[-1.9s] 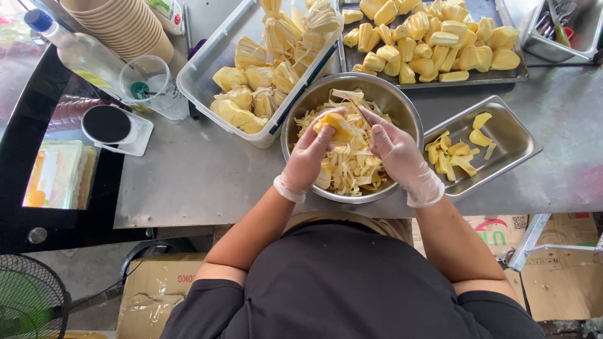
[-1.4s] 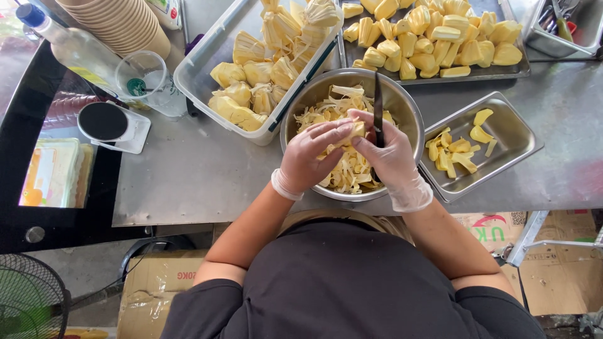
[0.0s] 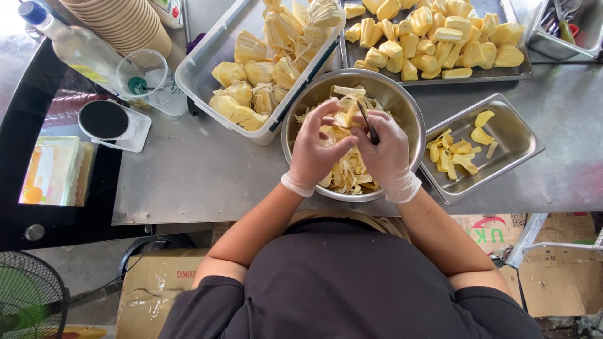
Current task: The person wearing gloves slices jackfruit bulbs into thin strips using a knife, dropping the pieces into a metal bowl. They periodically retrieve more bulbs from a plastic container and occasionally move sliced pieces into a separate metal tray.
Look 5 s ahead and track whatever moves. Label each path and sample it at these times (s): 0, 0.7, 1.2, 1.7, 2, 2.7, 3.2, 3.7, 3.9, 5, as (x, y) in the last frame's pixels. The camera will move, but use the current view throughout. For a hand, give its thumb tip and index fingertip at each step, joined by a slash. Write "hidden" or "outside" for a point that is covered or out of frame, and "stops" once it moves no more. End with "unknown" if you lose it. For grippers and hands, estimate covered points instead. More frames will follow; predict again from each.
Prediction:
black-handled knife: (368, 124) (374, 111) (381, 107) (386, 109) (371, 131) (385, 123) (369, 136) (362, 134) (369, 127) (472, 102)
small yellow jackfruit piece: (345, 117) (336, 116) (338, 116) (327, 123) (335, 129) (336, 142) (348, 141) (344, 141) (344, 142) hidden
left hand: (349, 141)/(333, 108) (332, 121)/(340, 117) (331, 118)/(341, 115) (334, 131)/(335, 112) (341, 133)/(338, 119) (343, 150)/(344, 120) (341, 144)/(350, 123) (344, 142)/(344, 129) (341, 140)/(340, 134) (350, 153)/(334, 151)
right hand: (354, 130)/(358, 118) (347, 127)/(348, 120) (352, 122)/(346, 118) (379, 115)/(380, 98) (352, 140)/(356, 123) (370, 125)/(368, 114) (350, 147)/(350, 131) (343, 154)/(354, 114) (351, 155)/(352, 122) (478, 110)/(447, 106)

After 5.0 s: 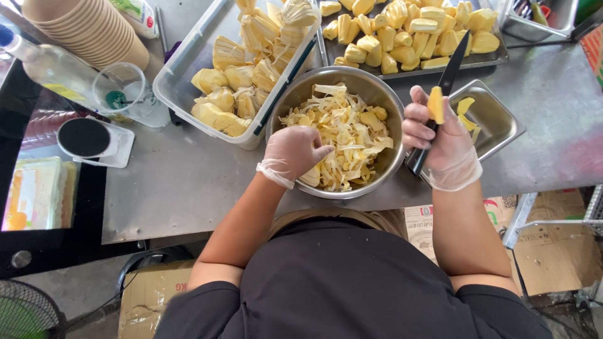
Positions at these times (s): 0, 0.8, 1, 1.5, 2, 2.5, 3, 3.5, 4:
black-handled knife: (443, 91) (348, 129) (354, 123) (353, 120) (354, 119) (351, 114) (357, 119) (357, 120) (374, 113)
small yellow jackfruit piece: hidden (318, 137) (324, 126) (322, 130) (326, 139) (324, 130) (326, 124) (327, 128) (343, 120)
orange-yellow jackfruit slice: (435, 105) (458, 148) stops
left hand: (331, 150)/(315, 150) (289, 104)/(334, 105) (305, 122)/(323, 110) (319, 136)/(313, 125) (321, 149)/(320, 132) (318, 139)/(317, 125) (318, 132)/(312, 128) (310, 137)/(311, 132) (308, 134)/(312, 117)
right hand: (449, 98)/(420, 97) (340, 145)/(342, 115) (329, 131)/(326, 115) (331, 137)/(337, 128) (346, 130)/(340, 142) (334, 133)/(327, 122) (326, 135)/(325, 129) (334, 134)/(331, 136) (359, 117)/(351, 126)

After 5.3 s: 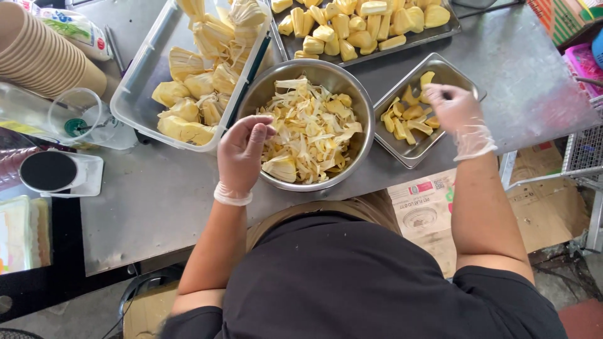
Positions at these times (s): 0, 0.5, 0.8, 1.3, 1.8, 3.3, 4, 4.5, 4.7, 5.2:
black-handled knife: hidden (415, 96) (397, 109) (427, 140) (409, 169) (266, 156) (279, 119) (277, 117) (286, 124) (303, 128)
whole jackfruit bulb: (280, 169) (280, 169) (280, 169) (290, 182) hidden (248, 161) (257, 145) (248, 137) (256, 136) (271, 145)
left hand: (263, 126)/(269, 120) (173, 117)/(174, 107) (302, 157)/(293, 82) (303, 179)/(286, 163) (324, 183)/(322, 163) (256, 147)/(248, 126) (264, 134)/(261, 117) (251, 125)/(256, 109) (248, 124)/(262, 109) (235, 129)/(275, 108)
right hand: (430, 90)/(433, 94) (405, 97)/(395, 93) (388, 116)/(373, 103) (418, 149)/(402, 133) (402, 176)/(386, 158) (288, 171)/(273, 127) (295, 140)/(289, 119) (293, 138)/(288, 118) (300, 140)/(288, 118) (312, 135)/(293, 121)

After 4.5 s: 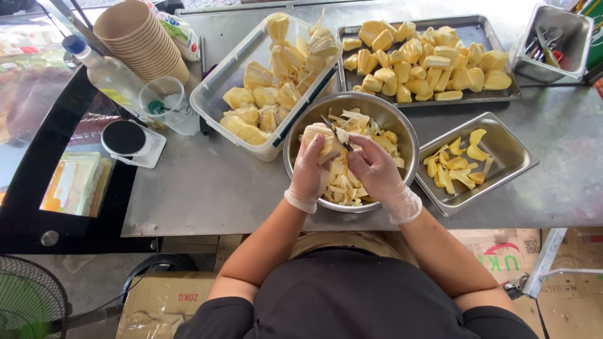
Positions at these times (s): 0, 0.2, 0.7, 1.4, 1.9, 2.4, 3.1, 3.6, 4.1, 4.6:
black-handled knife: (339, 135) (348, 142) (364, 148) (367, 135) (347, 143) (335, 154) (334, 135) (333, 109) (363, 129) (375, 128)
whole jackfruit bulb: (320, 141) (327, 142) (344, 149) (330, 151) (312, 131) (324, 125) (316, 125) (323, 129) (325, 121) (320, 122)
left hand: (317, 136)/(323, 123) (314, 134)/(328, 124) (307, 134)/(343, 125) (334, 162)/(340, 129) (333, 144)/(311, 110) (340, 138)/(323, 109) (329, 138)/(316, 107) (334, 141)/(319, 112) (336, 144)/(324, 104) (336, 140)/(320, 104)
right hand: (349, 156)/(348, 138) (358, 158)/(350, 137) (371, 156)/(355, 140) (376, 156)/(370, 119) (360, 164)/(356, 131) (347, 168)/(346, 129) (344, 150)/(349, 108) (350, 135)/(342, 104) (354, 142)/(356, 116) (357, 127)/(354, 128)

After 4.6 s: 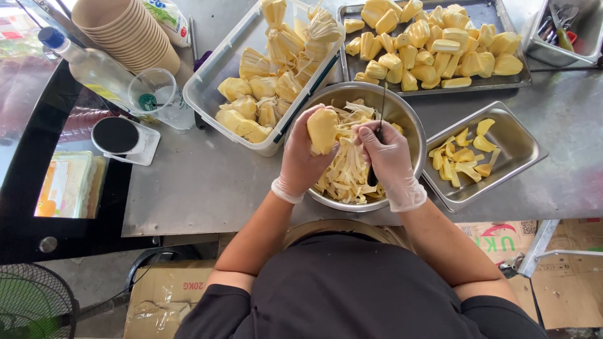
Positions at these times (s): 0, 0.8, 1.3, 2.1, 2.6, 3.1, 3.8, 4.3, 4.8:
black-handled knife: (380, 130) (370, 139) (386, 140) (355, 131) (351, 165) (335, 173) (329, 158) (348, 157) (339, 159)
whole jackfruit bulb: (322, 130) (322, 128) (299, 117) (315, 132) (328, 149) (328, 157) (331, 157) (329, 157) (331, 168)
left hand: (338, 145)/(321, 108) (336, 145)/(323, 105) (299, 130)/(304, 97) (341, 148)/(307, 114) (335, 170)/(336, 132) (340, 177)/(339, 138) (344, 177)/(342, 138) (343, 175)/(341, 139) (338, 183)/(341, 148)
right hand: (361, 129)/(357, 130) (351, 142)/(351, 138) (370, 143)/(365, 131) (363, 151)/(358, 117) (363, 179)/(354, 137) (351, 186)/(344, 139) (348, 175)/(340, 129) (360, 170)/(346, 127) (361, 177)/(339, 147)

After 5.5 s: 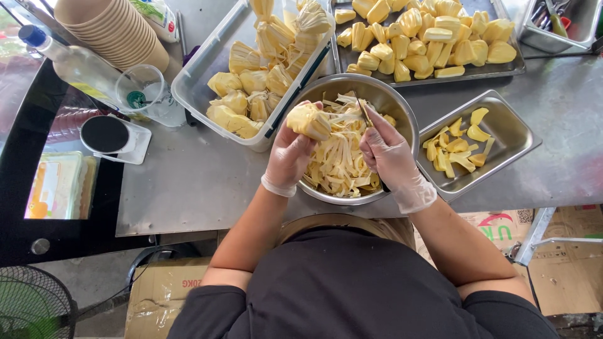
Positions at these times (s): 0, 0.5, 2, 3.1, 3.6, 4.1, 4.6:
black-handled knife: (367, 120) (357, 135) (369, 137) (367, 125) (373, 117) (386, 119) (371, 120)
whole jackfruit bulb: (308, 121) (321, 135) (334, 151) (307, 125) (334, 141) (298, 117) (317, 133)
left hand: (302, 137)/(306, 105) (326, 149)/(314, 120) (326, 163)/(336, 134) (314, 138)/(306, 106) (336, 154)/(330, 121) (285, 118)/(304, 107) (318, 154)/(309, 104)
right hand: (366, 131)/(363, 107) (364, 147)/(355, 121) (358, 156)/(356, 151) (360, 141)/(365, 149) (357, 141)/(357, 144) (375, 132)/(372, 135) (360, 142)/(372, 140)

